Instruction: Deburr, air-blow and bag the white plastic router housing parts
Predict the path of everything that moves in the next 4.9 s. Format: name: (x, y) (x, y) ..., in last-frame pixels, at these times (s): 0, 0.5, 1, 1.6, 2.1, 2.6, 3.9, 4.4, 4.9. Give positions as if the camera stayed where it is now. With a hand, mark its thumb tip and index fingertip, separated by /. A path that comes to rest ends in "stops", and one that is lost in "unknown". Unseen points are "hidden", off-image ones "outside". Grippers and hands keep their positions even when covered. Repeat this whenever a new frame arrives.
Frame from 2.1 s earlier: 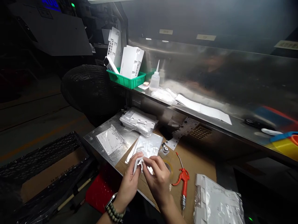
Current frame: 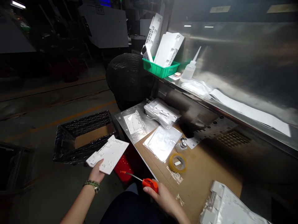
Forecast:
white plastic router housing: (109, 154) (108, 141) (153, 161) (192, 198) (194, 194) (193, 186) (181, 180) (154, 147) (187, 163)
red air blow gun: (150, 184) (161, 179) (195, 176) hidden hidden hidden (195, 176) stops
clear plastic bag: (162, 142) (162, 142) (162, 142) (162, 142) (162, 142) (164, 139) (165, 139) (169, 131) (161, 139)
left hand: (104, 160)/(103, 157) (110, 151)/(106, 143) (147, 149)/(147, 149) (155, 152)/(155, 150) (150, 151)/(153, 149) (156, 145)/(156, 143) (166, 138)/(166, 138) (162, 137)/(163, 136) (170, 138)/(173, 137)
right hand: (146, 187)/(147, 189) (160, 177)/(157, 183) (199, 173)/(201, 176) (215, 223)/(207, 214) (216, 220)/(209, 211) (216, 211)/(211, 203) (212, 199)/(198, 186) (174, 148)/(168, 148) (190, 179)/(194, 179)

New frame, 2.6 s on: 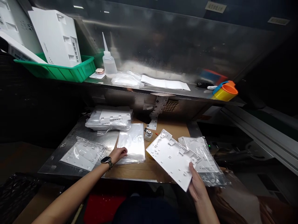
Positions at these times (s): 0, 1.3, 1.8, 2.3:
white plastic router housing: (172, 159) (164, 165) (127, 161) (160, 148)
clear plastic bag: (131, 143) (131, 144) (131, 134) (129, 149)
left hand: (128, 154)/(127, 152) (132, 142)/(133, 141) (129, 143)/(129, 140) (136, 138)/(137, 136)
right hand: (190, 162)/(185, 158) (185, 158)/(174, 157) (144, 145)/(140, 149) (168, 159)/(170, 154)

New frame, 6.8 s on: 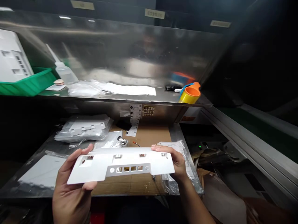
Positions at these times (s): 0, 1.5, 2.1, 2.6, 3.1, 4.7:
white plastic router housing: (122, 165) (119, 171) (121, 166) (131, 164) hidden (54, 169)
left hand: (95, 176)/(80, 150) (51, 182)/(89, 163) (89, 174)/(96, 170) (92, 181)/(100, 177) unknown
right hand: (159, 159)/(157, 151) (170, 169)/(156, 162) (158, 164)/(154, 159) (157, 163)/(154, 156) (130, 165)/(125, 164) (121, 143)/(123, 141)

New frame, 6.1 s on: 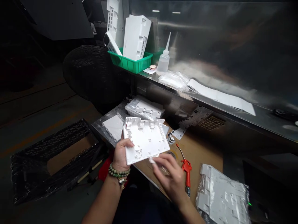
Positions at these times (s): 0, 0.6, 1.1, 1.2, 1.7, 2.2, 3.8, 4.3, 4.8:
white plastic router housing: (146, 140) (139, 145) (140, 155) (140, 158) (140, 155) (145, 147) (103, 164) (77, 189) (99, 190)
red air blow gun: (186, 168) (186, 168) (186, 168) (186, 168) (186, 168) (186, 168) (187, 179) (146, 203) (152, 205)
small white wipe: (152, 161) (175, 158) (189, 142) (184, 136) (168, 139) (155, 143) hidden hidden hidden
left hand: (132, 144)/(134, 126) (120, 144)/(116, 126) unknown
right hand: (157, 164)/(154, 159) (179, 160)/(176, 157) (192, 144)/(189, 142) (186, 138)/(182, 135) (169, 142)/(168, 139) (156, 148)/(155, 144) (184, 183)/(177, 178) (140, 217)/(144, 209) (147, 214)/(151, 207)

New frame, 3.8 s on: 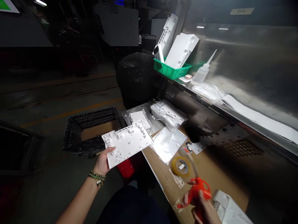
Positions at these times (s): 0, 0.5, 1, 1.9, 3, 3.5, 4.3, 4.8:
white plastic router housing: (127, 143) (104, 154) (119, 162) (150, 163) (202, 209) (199, 206) (171, 184) (155, 142)
red air blow gun: (198, 189) (154, 188) (159, 191) (203, 183) hidden hidden (202, 186) (202, 186)
clear plastic bag: (168, 143) (168, 143) (168, 143) (168, 143) (168, 141) (167, 141) (166, 141) (173, 134)
left hand: (117, 148)/(119, 142) (104, 162)/(103, 158) (103, 162)/(106, 154) (144, 155)/(146, 150) (159, 142)/(158, 143) (159, 145)/(160, 143) (165, 141)/(165, 142) (167, 139)/(168, 139)
right hand: (195, 190)/(187, 185) (147, 195)/(150, 194) (154, 196)/(157, 195) (208, 177)/(205, 185) outside outside (196, 202)/(186, 191) (175, 144)/(170, 144)

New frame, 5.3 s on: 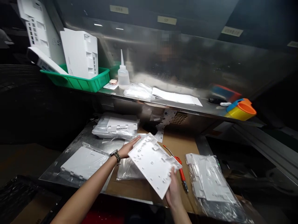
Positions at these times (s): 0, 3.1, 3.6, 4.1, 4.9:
white plastic router housing: (154, 164) hidden hidden (107, 171) (107, 171)
white plastic router housing: hidden hidden (253, 182) (189, 186) (180, 177)
clear plastic bag: (129, 166) hidden hidden (107, 171) (107, 171)

